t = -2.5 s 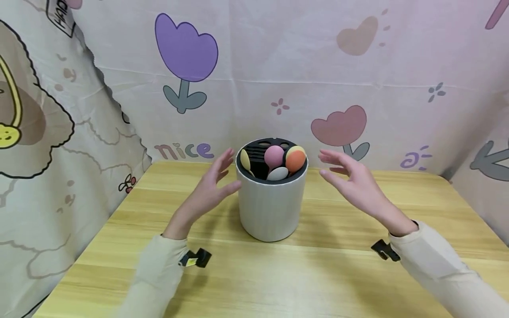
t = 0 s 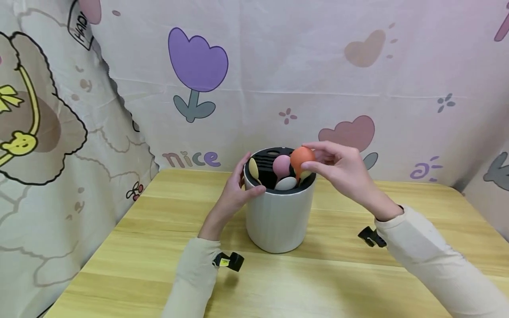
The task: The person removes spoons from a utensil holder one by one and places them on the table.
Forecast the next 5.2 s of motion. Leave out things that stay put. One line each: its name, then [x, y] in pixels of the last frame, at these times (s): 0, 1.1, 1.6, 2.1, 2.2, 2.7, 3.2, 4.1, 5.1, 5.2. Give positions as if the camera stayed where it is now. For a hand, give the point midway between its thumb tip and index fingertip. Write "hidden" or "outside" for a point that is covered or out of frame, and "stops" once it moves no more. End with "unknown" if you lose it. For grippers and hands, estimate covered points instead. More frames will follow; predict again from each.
orange spoon: [301, 160] [335, 94] [338, 121] [337, 151] [337, 157] [330, 182] [327, 196] [320, 216] [316, 219] [316, 219]
right hand: [299, 159] [339, 86] [339, 116] [332, 145] [332, 151] [327, 177] [324, 192] [317, 217] [313, 219] [313, 219]

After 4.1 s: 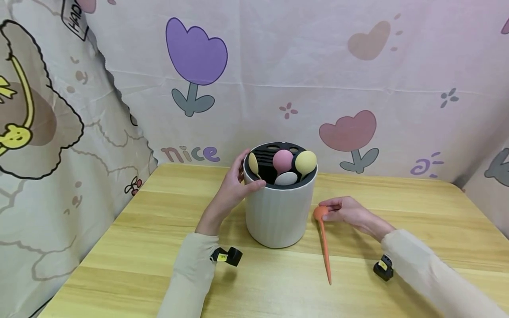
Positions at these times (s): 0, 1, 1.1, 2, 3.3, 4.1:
right hand: [317, 214] [313, 216] [313, 215] [319, 178] [302, 161] [303, 159]

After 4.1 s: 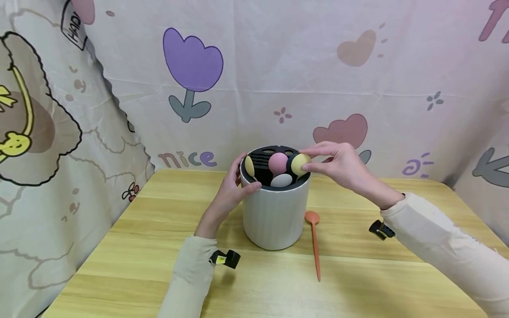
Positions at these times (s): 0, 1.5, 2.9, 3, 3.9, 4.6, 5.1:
yellow spoon: [301, 164] [302, 140] [325, 132] [323, 137] [323, 174] [323, 198] [325, 208]
right hand: [297, 161] [301, 138] [325, 127] [321, 134] [319, 174] [320, 198] [321, 209]

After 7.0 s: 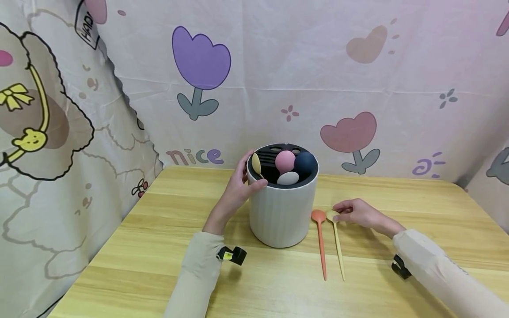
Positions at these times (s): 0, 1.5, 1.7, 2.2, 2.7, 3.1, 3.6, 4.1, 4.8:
navy blue spoon: [305, 163] [305, 163] [305, 163] [303, 165] [296, 167] [295, 162] [313, 128] [348, 88] [351, 114]
right hand: [330, 216] [320, 163] [315, 159] [305, 161] [298, 173] [297, 167] [315, 130] [357, 92] [357, 109]

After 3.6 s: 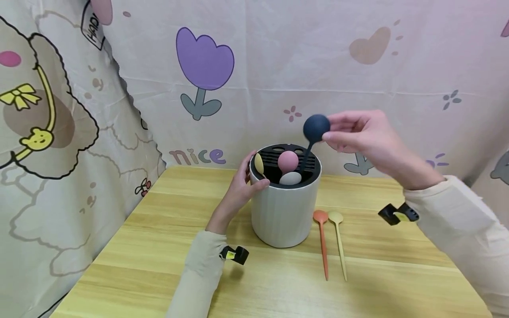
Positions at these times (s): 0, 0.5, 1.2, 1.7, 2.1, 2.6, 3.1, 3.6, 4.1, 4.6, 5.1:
navy blue spoon: [316, 128] [352, 89] [354, 114] [346, 143] [341, 162] [338, 182] [343, 197] [351, 211] [353, 216] stops
right hand: [318, 131] [360, 93] [360, 110] [344, 144] [335, 164] [336, 185] [340, 200] [348, 214] [350, 221] stops

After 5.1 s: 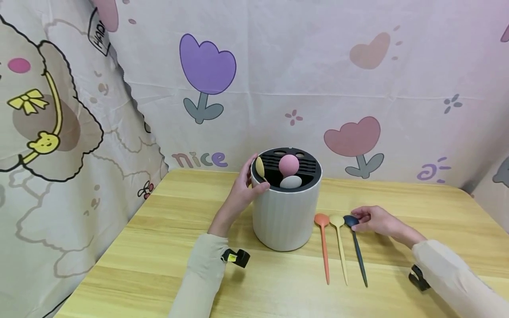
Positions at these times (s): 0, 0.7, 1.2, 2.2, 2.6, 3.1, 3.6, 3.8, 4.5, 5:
white spoon: [291, 182] [291, 182] [291, 182] [291, 182] [286, 182] [284, 180] [285, 174] [285, 168] [299, 135] [322, 110]
right hand: [350, 223] [341, 200] [330, 186] [297, 177] [287, 178] [285, 183] [285, 171] [285, 165] [299, 128] [328, 98]

